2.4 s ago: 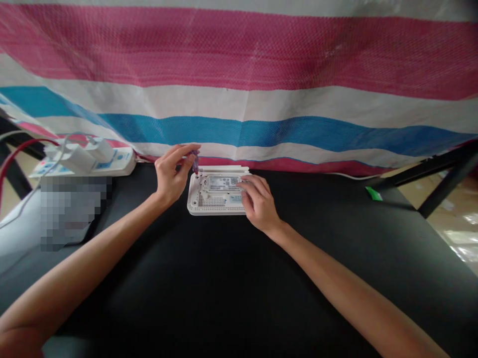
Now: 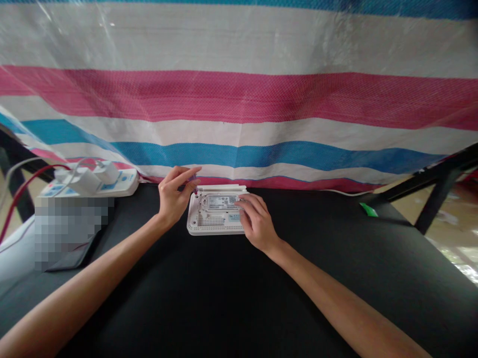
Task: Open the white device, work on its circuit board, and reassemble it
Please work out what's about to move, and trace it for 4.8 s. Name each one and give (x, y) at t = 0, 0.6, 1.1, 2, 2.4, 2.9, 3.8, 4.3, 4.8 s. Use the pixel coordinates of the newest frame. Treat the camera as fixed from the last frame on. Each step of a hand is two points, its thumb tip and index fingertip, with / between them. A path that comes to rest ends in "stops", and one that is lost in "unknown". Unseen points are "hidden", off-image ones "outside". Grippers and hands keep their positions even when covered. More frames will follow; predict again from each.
small purple-handled screwdriver: (194, 186) (196, 186) (196, 185) (196, 185) (195, 182) (195, 184) (194, 183) (193, 179) (177, 205)
left hand: (198, 179)/(201, 168) (195, 179)/(204, 167) (195, 179)/(203, 169) (195, 181)/(202, 165) (197, 182)/(201, 165) (196, 181)/(200, 166) (198, 184)/(197, 166) (191, 179)/(190, 162) (186, 180)/(188, 182)
right hand: (243, 212)/(232, 205) (243, 211)/(232, 206) (243, 211)/(232, 205) (243, 211)/(233, 205) (243, 211)/(233, 205) (243, 211)/(232, 205) (243, 212)/(233, 205) (243, 211)/(232, 205) (252, 202)/(250, 189)

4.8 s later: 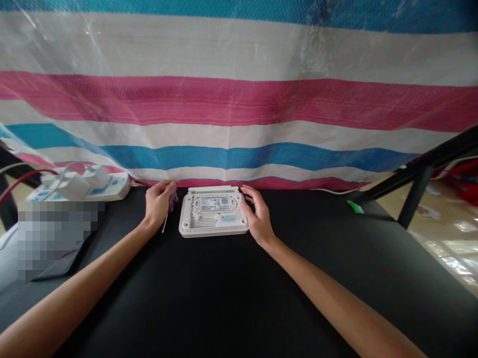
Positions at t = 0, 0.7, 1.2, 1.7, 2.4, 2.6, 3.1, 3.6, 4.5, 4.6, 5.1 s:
small purple-handled screwdriver: (170, 207) (174, 203) (175, 196) (199, 211) (212, 214) (221, 220) (251, 175) (245, 178) (246, 185) stops
left hand: (178, 182)/(181, 184) (174, 182)/(177, 184) (169, 177)/(170, 179) (198, 201)/(192, 195) (200, 206)/(202, 194) (208, 213)/(215, 204) (220, 204)/(222, 195) (222, 205)/(223, 195) (225, 214)/(227, 197) (225, 213)/(226, 197) (223, 210)/(225, 197)
right hand: (244, 202)/(242, 189) (241, 201)/(239, 193) (244, 201)/(241, 192) (215, 228)/(213, 240) (213, 227)/(219, 233) (210, 229)/(213, 228) (241, 171)/(252, 185) (236, 173)/(237, 180) (247, 164)/(251, 176) (247, 165)/(250, 176) (248, 164)/(243, 179)

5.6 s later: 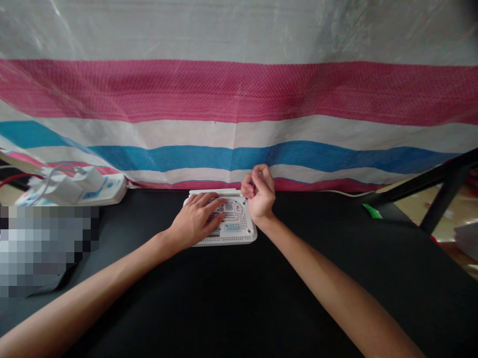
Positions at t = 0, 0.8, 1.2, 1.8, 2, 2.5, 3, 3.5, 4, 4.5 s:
left hand: (224, 214)/(227, 201) (219, 210)/(227, 201) (219, 210)/(227, 201) (219, 210)/(226, 202) (220, 210)/(227, 201) (220, 210)/(226, 201) (229, 225)/(231, 205) (232, 245)/(231, 204) stops
right hand: (253, 168)/(255, 176) (249, 172)/(250, 180) (251, 168)/(246, 182) (249, 173)/(254, 178) (248, 173)/(252, 178) stops

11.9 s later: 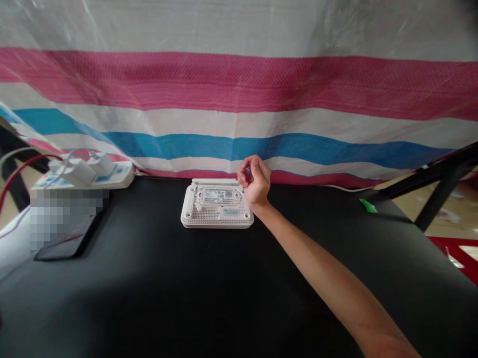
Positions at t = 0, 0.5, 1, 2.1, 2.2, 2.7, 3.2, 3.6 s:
right hand: (256, 156)/(245, 169) (254, 155)/(250, 169) (248, 159)/(255, 174) (256, 160)/(257, 166) (255, 160)/(256, 167) (252, 160)/(254, 166) (248, 161)/(250, 165) (254, 160)/(253, 173)

